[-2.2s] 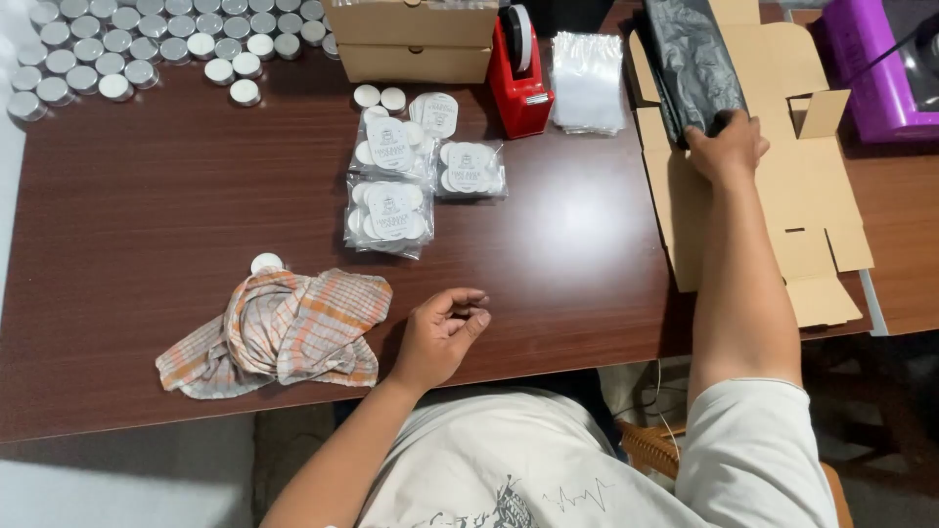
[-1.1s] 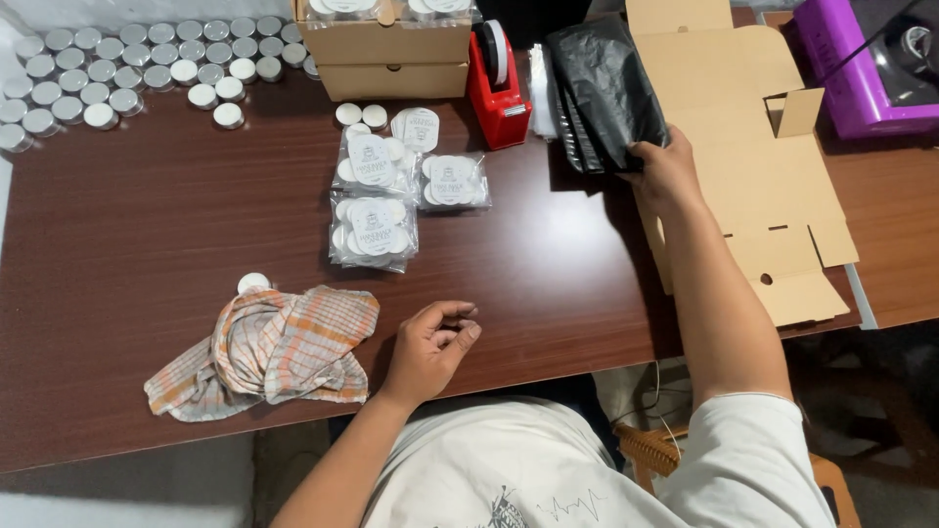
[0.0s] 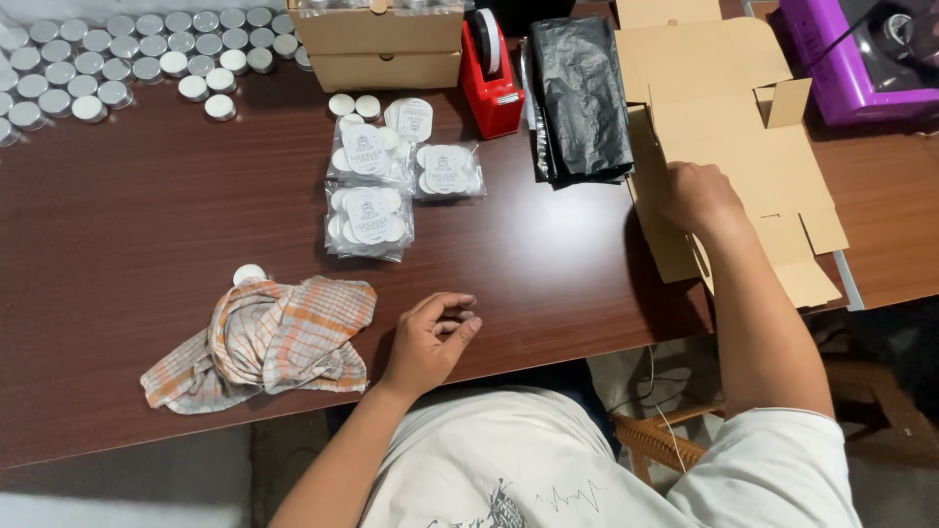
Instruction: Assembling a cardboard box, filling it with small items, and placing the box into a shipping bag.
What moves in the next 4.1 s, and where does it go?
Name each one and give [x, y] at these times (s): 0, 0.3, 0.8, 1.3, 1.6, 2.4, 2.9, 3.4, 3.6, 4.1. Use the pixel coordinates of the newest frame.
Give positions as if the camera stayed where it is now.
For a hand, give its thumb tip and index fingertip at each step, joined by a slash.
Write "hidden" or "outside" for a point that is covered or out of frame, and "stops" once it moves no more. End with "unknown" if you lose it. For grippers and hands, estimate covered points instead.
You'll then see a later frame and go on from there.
brown cardboard mailer box: [729, 158] [741, 153] [766, 162] [619, 203] [607, 201] [585, 208] [575, 227] [631, 210] [633, 226] [586, 258]
left hand: [477, 319]/[471, 300] [480, 320]/[474, 300] [499, 327]/[488, 290] [562, 175]/[508, 130] [534, 176]/[512, 139] [488, 160]/[499, 134] [523, 155]/[515, 150] [417, 292]/[484, 256] [456, 351]/[468, 293] [417, 314]/[442, 304]
right hand: [662, 191]/[668, 189] [703, 180]/[710, 172] [751, 217]/[752, 198] [577, 315]/[576, 270] [541, 316]/[541, 273] [683, 227]/[695, 177] [668, 251]/[680, 222] [707, 271]/[720, 261] [696, 300]/[708, 295] [656, 351]/[696, 321]

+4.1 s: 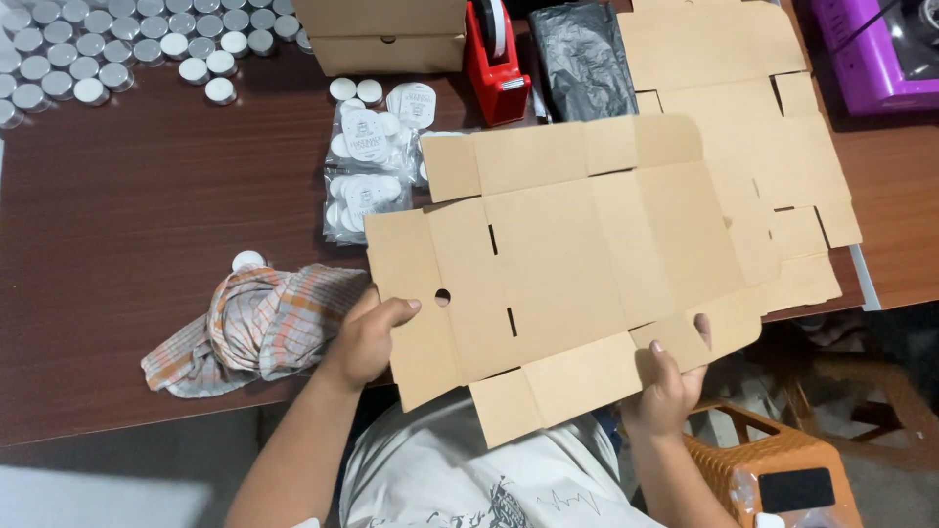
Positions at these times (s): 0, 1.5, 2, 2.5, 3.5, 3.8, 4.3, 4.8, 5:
left hand: [414, 305]/[439, 296] [406, 285]/[411, 274] [417, 296]/[434, 291] [420, 282]/[393, 205] [492, 187]/[495, 174] [454, 180]/[457, 179] [463, 162]/[475, 151] [442, 178]/[458, 149] [446, 173]/[464, 149]
right hand: [658, 349]/[701, 318] [507, 404]/[498, 393] [509, 380]/[500, 350] [510, 336]/[496, 309] [503, 329]/[503, 323] [504, 331]/[502, 325] [499, 324]/[503, 327] [501, 329]/[478, 305] [499, 332]/[468, 303]

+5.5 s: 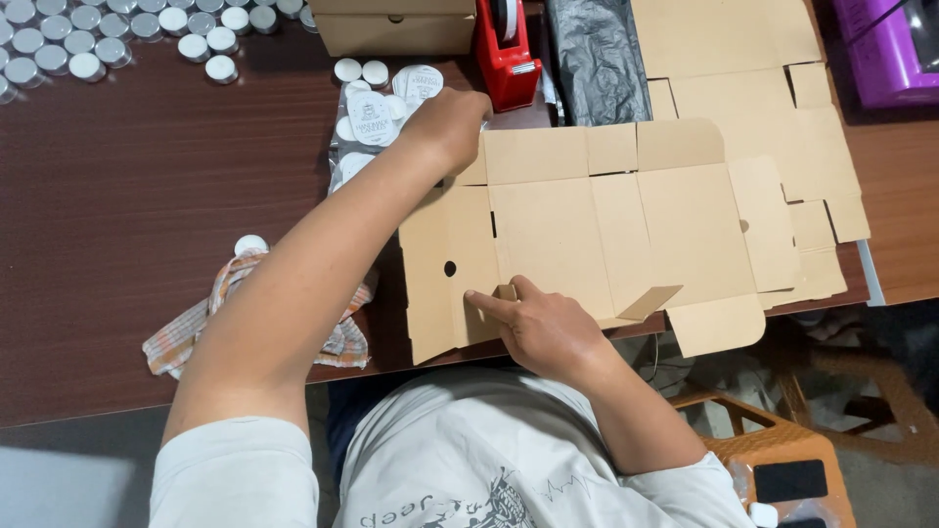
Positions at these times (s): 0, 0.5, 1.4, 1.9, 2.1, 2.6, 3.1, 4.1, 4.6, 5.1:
brown cardboard mailer box: [593, 243] [596, 248] [603, 242] [602, 238] [599, 242] [604, 242] [621, 246] stops
left hand: [449, 132]/[486, 119] [495, 163]/[500, 140] [497, 230]/[500, 173] [430, 215]/[422, 187] [430, 294]/[395, 232] [473, 304]/[445, 247] [516, 282]/[518, 228] [545, 190]/[534, 160] [535, 198]/[526, 160] [532, 193]/[522, 156]
right hand: [501, 315]/[469, 296] [508, 317]/[480, 286] [506, 308]/[501, 232] [511, 308]/[496, 244] [513, 308]/[498, 246] [509, 304]/[498, 244] [525, 310]/[537, 252] [520, 286]/[530, 257] [537, 338]/[556, 284] [523, 331]/[539, 279]

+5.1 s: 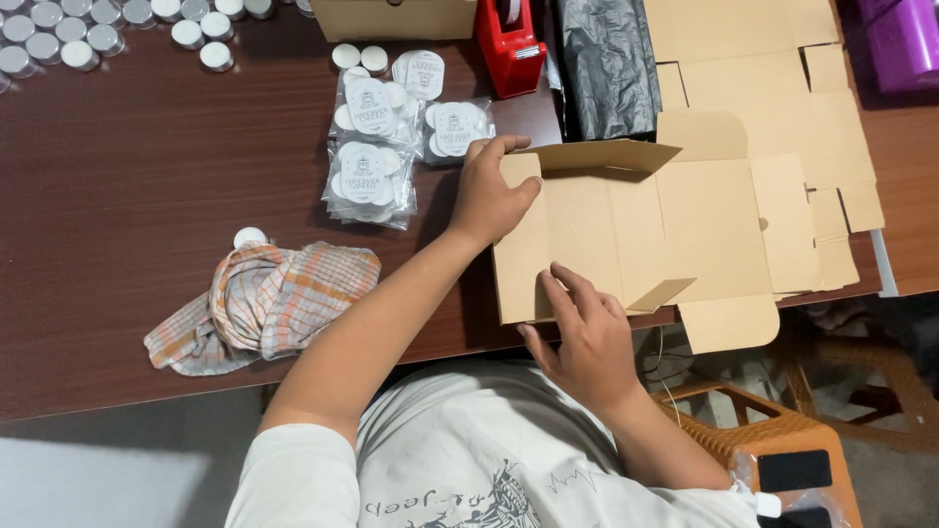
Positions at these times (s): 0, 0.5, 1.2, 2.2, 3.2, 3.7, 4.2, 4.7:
brown cardboard mailer box: [631, 236] [629, 233] [625, 239] [619, 240] [580, 252] [589, 253] stops
clear packet of tealight candles: [367, 172] [367, 172] [367, 172] [367, 172] [367, 172] [357, 166] [266, 157] [280, 155]
left hand: [535, 182]/[525, 144] [528, 180]/[518, 145] [512, 191]/[521, 165] [493, 208]/[520, 175] [449, 253]/[472, 199] [452, 205]/[435, 172] [360, 179]/[333, 148] [301, 177]/[278, 143]
right hand: [525, 324]/[542, 271] [556, 335]/[566, 273] [535, 331]/[527, 297] [495, 339]/[504, 273] [531, 355]/[530, 304] [538, 342]/[537, 299] [541, 342]/[535, 291] [537, 339]/[534, 289]

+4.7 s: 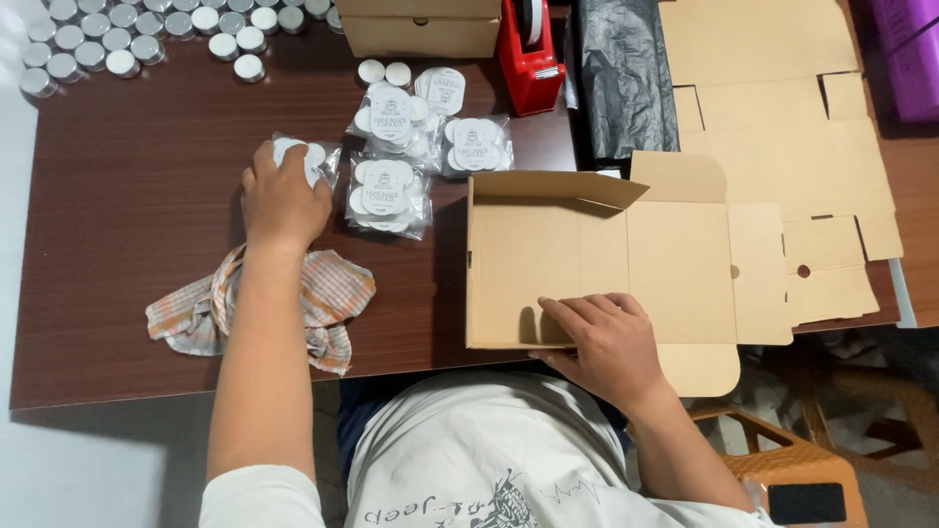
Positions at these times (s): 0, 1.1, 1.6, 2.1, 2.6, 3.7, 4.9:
clear packet of tealight candles: [302, 164] [506, 226] stops
clear packet of tealight candles: [387, 194] [387, 194] [387, 194] [390, 190] [418, 194] [503, 300] [499, 301]
left hand: [321, 186]/[301, 153] [493, 235]/[491, 230] [506, 240]/[495, 229] [406, 203]/[370, 172] [430, 217]/[411, 165] [510, 319]/[512, 296] [411, 226]/[378, 185]
right hand: [544, 353]/[543, 304] [543, 352]/[544, 302] [544, 351]/[544, 302] [548, 352]/[543, 301] [546, 351]/[545, 302] [547, 351]/[565, 328] [549, 350]/[558, 325]

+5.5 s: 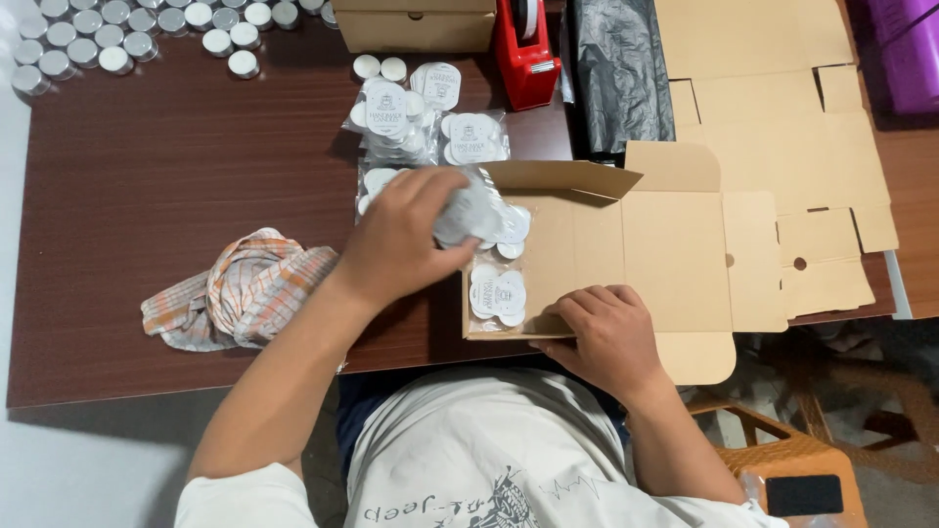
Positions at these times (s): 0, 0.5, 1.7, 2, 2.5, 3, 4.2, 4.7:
clear packet of tealight candles: [464, 210] [509, 221] [500, 211] [500, 211] [500, 211] [500, 211] hidden hidden
clear packet of tealight candles: [379, 188] [379, 188] [394, 215] [391, 223] [511, 291] [504, 295] stops
clear packet of tealight candles: [384, 109] [384, 109] [384, 109] [384, 109] [384, 109] [384, 109] [508, 212] [505, 212]
left hand: [476, 240]/[475, 185] [512, 241]/[525, 231] [417, 234]/[390, 208] [408, 237]/[388, 206] [510, 308]/[530, 282] [522, 299]/[528, 269] [504, 234]/[512, 204] [426, 131]/[407, 103]

